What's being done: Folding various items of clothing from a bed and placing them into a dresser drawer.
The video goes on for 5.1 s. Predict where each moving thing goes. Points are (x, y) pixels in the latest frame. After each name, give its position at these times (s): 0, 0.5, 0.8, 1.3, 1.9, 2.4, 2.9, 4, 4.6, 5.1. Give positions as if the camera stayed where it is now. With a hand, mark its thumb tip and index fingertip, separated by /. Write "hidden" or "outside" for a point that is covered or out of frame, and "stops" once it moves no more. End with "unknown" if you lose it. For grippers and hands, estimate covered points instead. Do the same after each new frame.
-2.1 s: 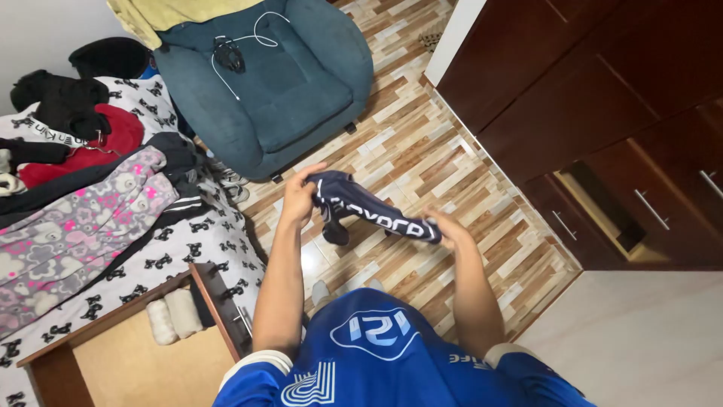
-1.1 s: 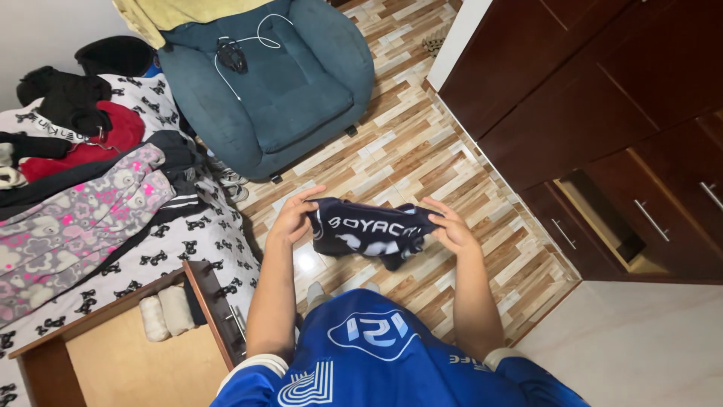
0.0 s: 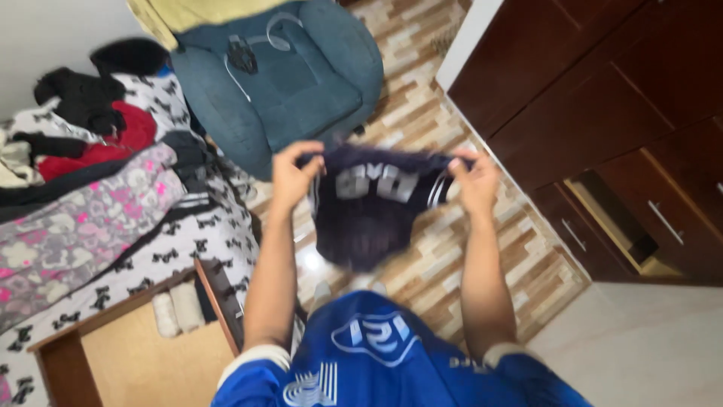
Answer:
navy basketball jersey with number 30: (371, 201) (361, 214) (357, 260) (374, 221) (368, 220) (366, 245) (382, 179) (396, 202) (368, 264) (402, 197)
left hand: (321, 158)/(322, 149) (318, 248)/(319, 244) (317, 239)/(316, 235) (317, 177)/(312, 176) (323, 263)/(320, 255) (320, 211)/(316, 216) (339, 218)/(335, 208) (333, 215)/(319, 203) (324, 236)/(318, 237) (327, 200)/(306, 202)
right hand: (453, 162)/(457, 152) (412, 257)/(411, 255) (410, 257)/(409, 241) (451, 184)/(448, 171) (413, 256)/(415, 253) (422, 215)/(422, 214) (423, 222)/(421, 212) (447, 219)/(464, 211) (406, 249)/(414, 244) (490, 207)/(508, 225)

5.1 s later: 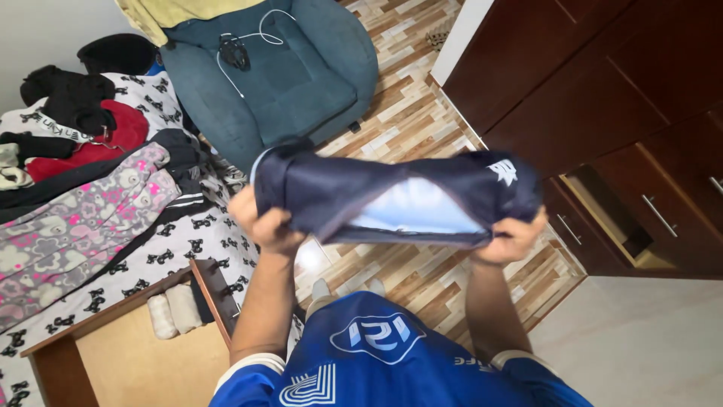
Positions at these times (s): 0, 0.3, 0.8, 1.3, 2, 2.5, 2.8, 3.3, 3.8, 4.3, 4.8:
navy basketball jersey with number 30: (390, 194) (358, 206) (359, 259) (397, 201) (360, 266) (394, 187) (366, 196) (364, 264) (384, 183) (365, 261) (389, 197)
left hand: (314, 199)/(292, 201) (318, 259)/(314, 250) (319, 233)/(313, 230) (302, 207)/(289, 225) (320, 245)/(315, 244) (304, 198)/(287, 180) (322, 246)/(319, 244) (320, 228)/(315, 232) (310, 200)/(296, 186) (321, 258)/(315, 264) (304, 173)/(298, 165)
right hand: (479, 204)/(497, 221) (410, 255)/(412, 253) (407, 235)/(415, 230) (462, 213)/(497, 203) (403, 243)/(402, 244) (466, 205)/(466, 194) (410, 247)/(411, 253) (407, 232)/(405, 234) (452, 208)/(458, 202) (409, 256)/(411, 257) (480, 193)/(484, 185)

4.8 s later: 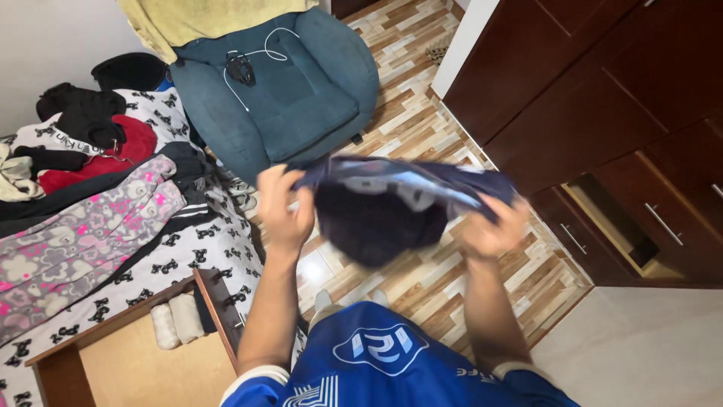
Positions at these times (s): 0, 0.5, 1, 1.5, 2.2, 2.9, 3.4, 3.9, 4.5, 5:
navy basketball jersey with number 30: (390, 206) (360, 217) (366, 248) (378, 188) (365, 260) (367, 196) (366, 253) (404, 187) (379, 272) (392, 192)
left hand: (307, 181)/(301, 174) (325, 268)/(316, 265) (319, 204)/(312, 205) (331, 226)/(325, 221) (321, 216)/(312, 219) (328, 254)/(321, 252) (323, 205)/(316, 206) (330, 201)/(324, 193) (327, 246)/(322, 242) (315, 200)/(305, 193)
right hand: (479, 202)/(484, 195) (407, 271)/(411, 267) (421, 207)/(424, 203) (411, 231)/(417, 231) (409, 229)/(417, 221) (408, 257)/(420, 258) (424, 218)/(430, 213) (462, 215)/(467, 209) (421, 245)/(427, 238) (446, 209)/(464, 204)

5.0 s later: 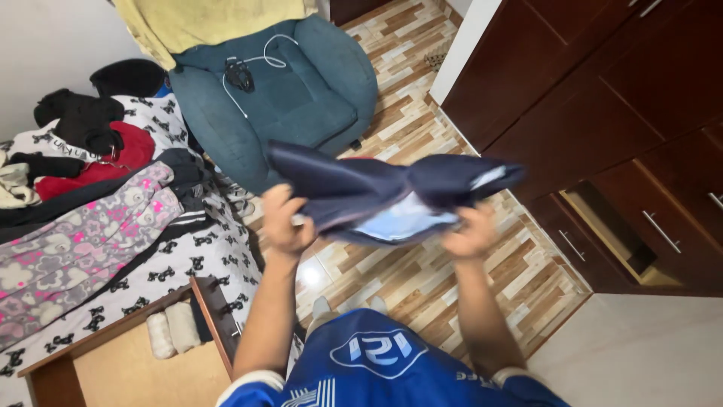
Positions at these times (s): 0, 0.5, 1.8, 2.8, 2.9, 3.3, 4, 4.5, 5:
navy basketball jersey with number 30: (386, 196) (367, 256) (327, 215) (333, 222) (330, 213) (325, 228) (319, 230) (320, 238) (312, 233)
left hand: (309, 204)/(298, 198) (325, 259)/(321, 260) (323, 196)/(325, 189) (301, 217)/(310, 212) (324, 238)/(324, 230) (306, 218)/(310, 211) (331, 242)/(301, 215) (274, 220)/(279, 221) (254, 214)/(257, 210)
right hand: (440, 213)/(458, 208) (409, 256)/(415, 249) (344, 224)/(343, 181) (337, 187)/(329, 182) (336, 189)/(327, 179) (340, 239)/(320, 204) (320, 215)/(327, 203) (331, 235)/(330, 218) (344, 211)/(349, 212)

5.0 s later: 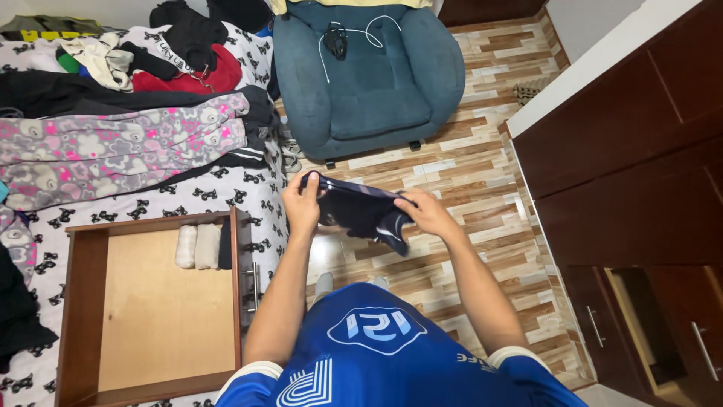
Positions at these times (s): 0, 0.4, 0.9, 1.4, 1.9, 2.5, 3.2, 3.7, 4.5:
navy basketball jersey with number 30: (359, 211) (367, 209) (351, 206) (354, 211) (348, 207) (356, 222) (348, 224) (340, 232) (326, 219)
left hand: (314, 174)/(318, 172) (326, 176)/(324, 167) (360, 167)/(356, 168) (356, 154)/(350, 162) (324, 147)/(323, 149) (343, 208)/(344, 200) (346, 223)/(342, 217) (336, 216)/(330, 214) (288, 198)/(283, 195)
right hand: (396, 202)/(399, 205) (397, 194)/(393, 192) (372, 186)/(364, 171) (360, 200)/(357, 192) (368, 214)/(358, 188) (363, 203)/(356, 177) (352, 212)/(343, 191) (346, 215)/(342, 197) (364, 223)/(383, 203)

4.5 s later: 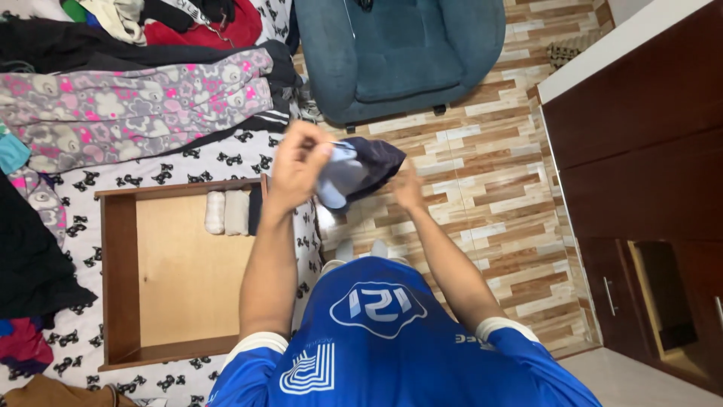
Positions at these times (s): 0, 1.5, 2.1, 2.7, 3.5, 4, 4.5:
navy basketball jersey with number 30: (356, 172) (355, 171) (365, 164) (373, 161) (366, 180) (371, 163) (383, 152)
left hand: (328, 146)/(323, 142) (313, 158)/(310, 151) (357, 161)/(353, 156) (355, 150)/(355, 145) (370, 146)/(366, 135) (318, 151)/(320, 136) (263, 150)/(264, 145)
right hand: (389, 178)/(409, 157) (395, 125)/(383, 126) (396, 121)/(376, 125) (427, 119)/(433, 109) (372, 154)/(368, 134) (421, 131)/(421, 125) (503, 126)/(506, 125)

